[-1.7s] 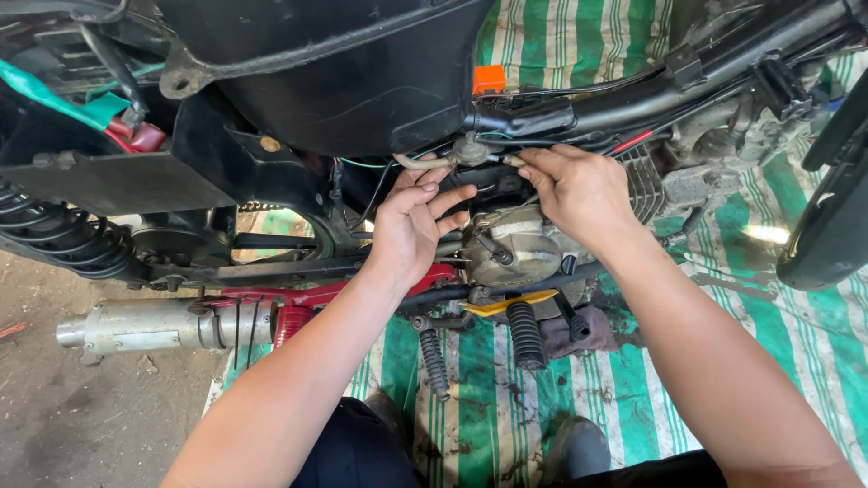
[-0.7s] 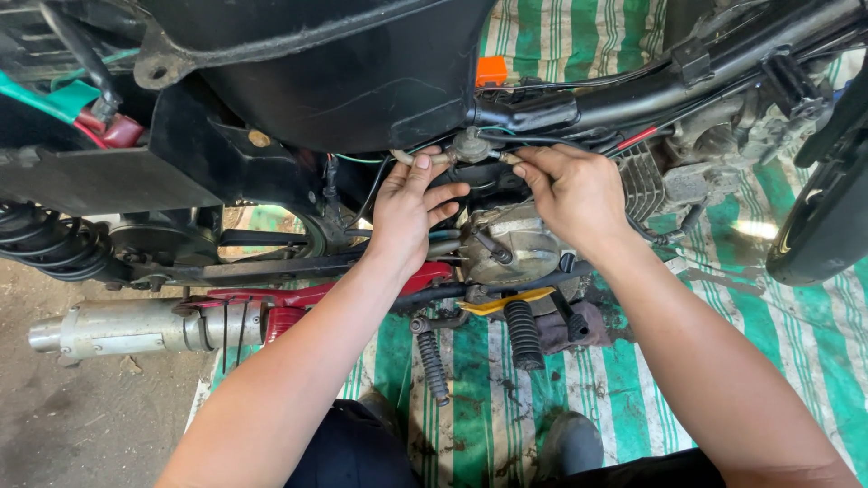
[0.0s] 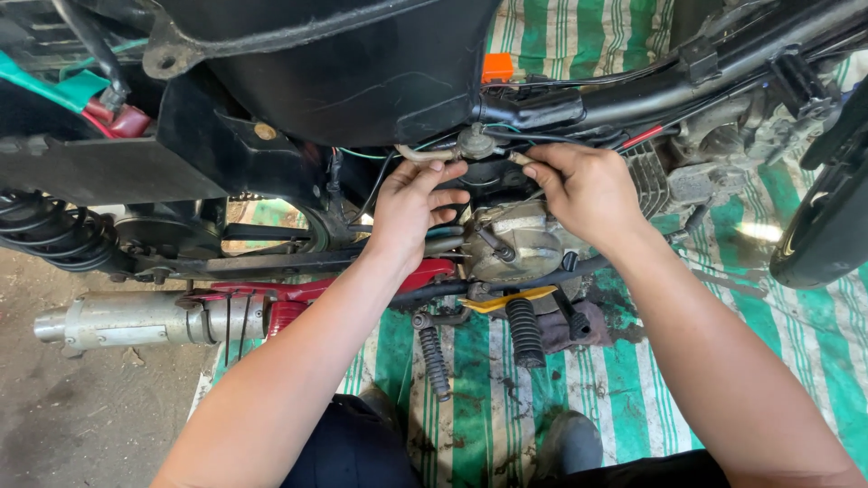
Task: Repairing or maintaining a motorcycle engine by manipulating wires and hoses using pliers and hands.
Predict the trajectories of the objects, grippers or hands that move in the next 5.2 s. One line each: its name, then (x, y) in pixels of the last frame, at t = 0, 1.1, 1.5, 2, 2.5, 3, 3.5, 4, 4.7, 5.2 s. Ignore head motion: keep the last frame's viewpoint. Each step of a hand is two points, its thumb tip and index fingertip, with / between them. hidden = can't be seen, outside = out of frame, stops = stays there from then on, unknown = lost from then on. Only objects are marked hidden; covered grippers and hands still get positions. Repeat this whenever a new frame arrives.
left hand: (438, 161)/(446, 160) (445, 146)/(458, 161) (447, 147)/(460, 163) (449, 148)/(461, 162) (450, 145)/(464, 158) (451, 143)/(465, 156) (452, 143)/(464, 156) (482, 186)/(484, 188) (491, 206)/(493, 207) (488, 210)/(493, 208)
right hand: (533, 167)/(526, 158) (522, 163)/(523, 158) (524, 159)/(524, 156) (531, 154)/(521, 148) (522, 158)/(518, 150) (520, 152)/(516, 145) (520, 153)/(515, 144) (591, 173)/(568, 160) (547, 161)/(531, 171) (549, 167)/(538, 171)

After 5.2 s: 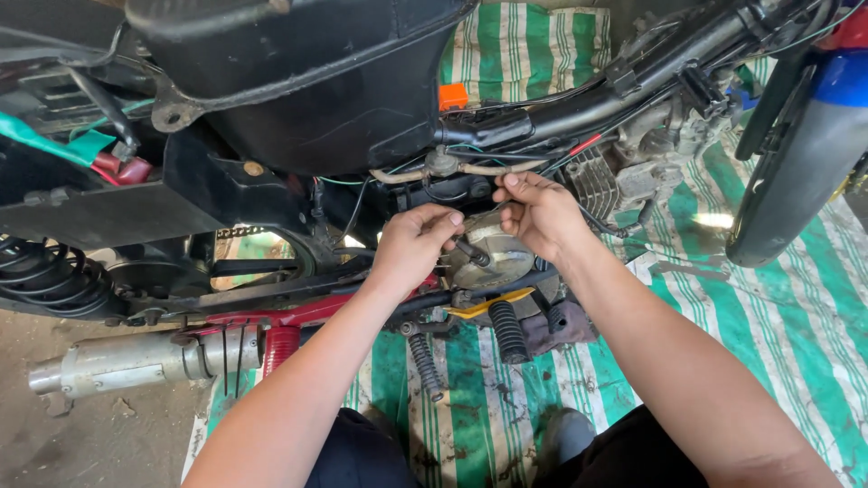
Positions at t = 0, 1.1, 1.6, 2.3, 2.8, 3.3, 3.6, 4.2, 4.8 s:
left hand: (458, 220)/(463, 218) (461, 215)/(465, 211) (465, 217)/(470, 212) (475, 236)/(484, 230) (492, 241)/(497, 234) (478, 233)/(484, 225) (451, 214)/(461, 214) (417, 277)/(413, 255) (404, 278)/(418, 266)

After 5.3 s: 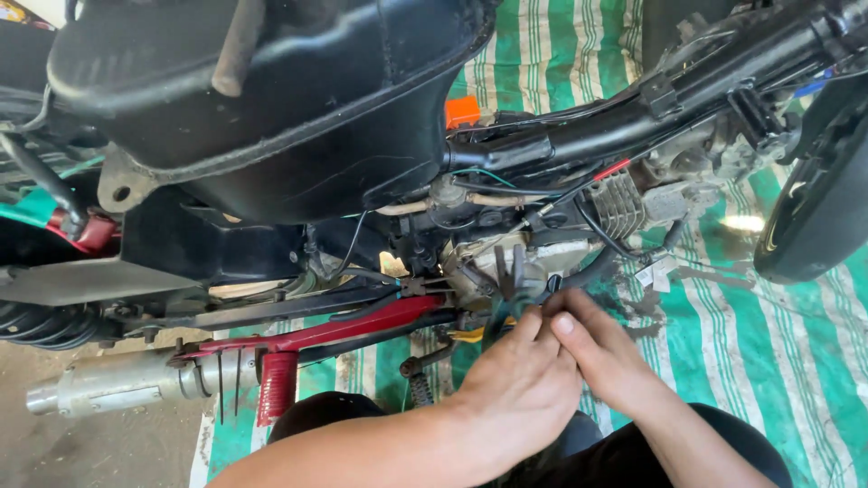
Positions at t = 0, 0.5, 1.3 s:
teal-handled pliers: (510, 298) (550, 285) (539, 270)
left hand: (562, 380)/(551, 364) (581, 388)/(603, 369) (506, 244)/(516, 212)
right hand: (559, 318)/(543, 315) (573, 305)/(523, 308) (553, 330)/(537, 301)

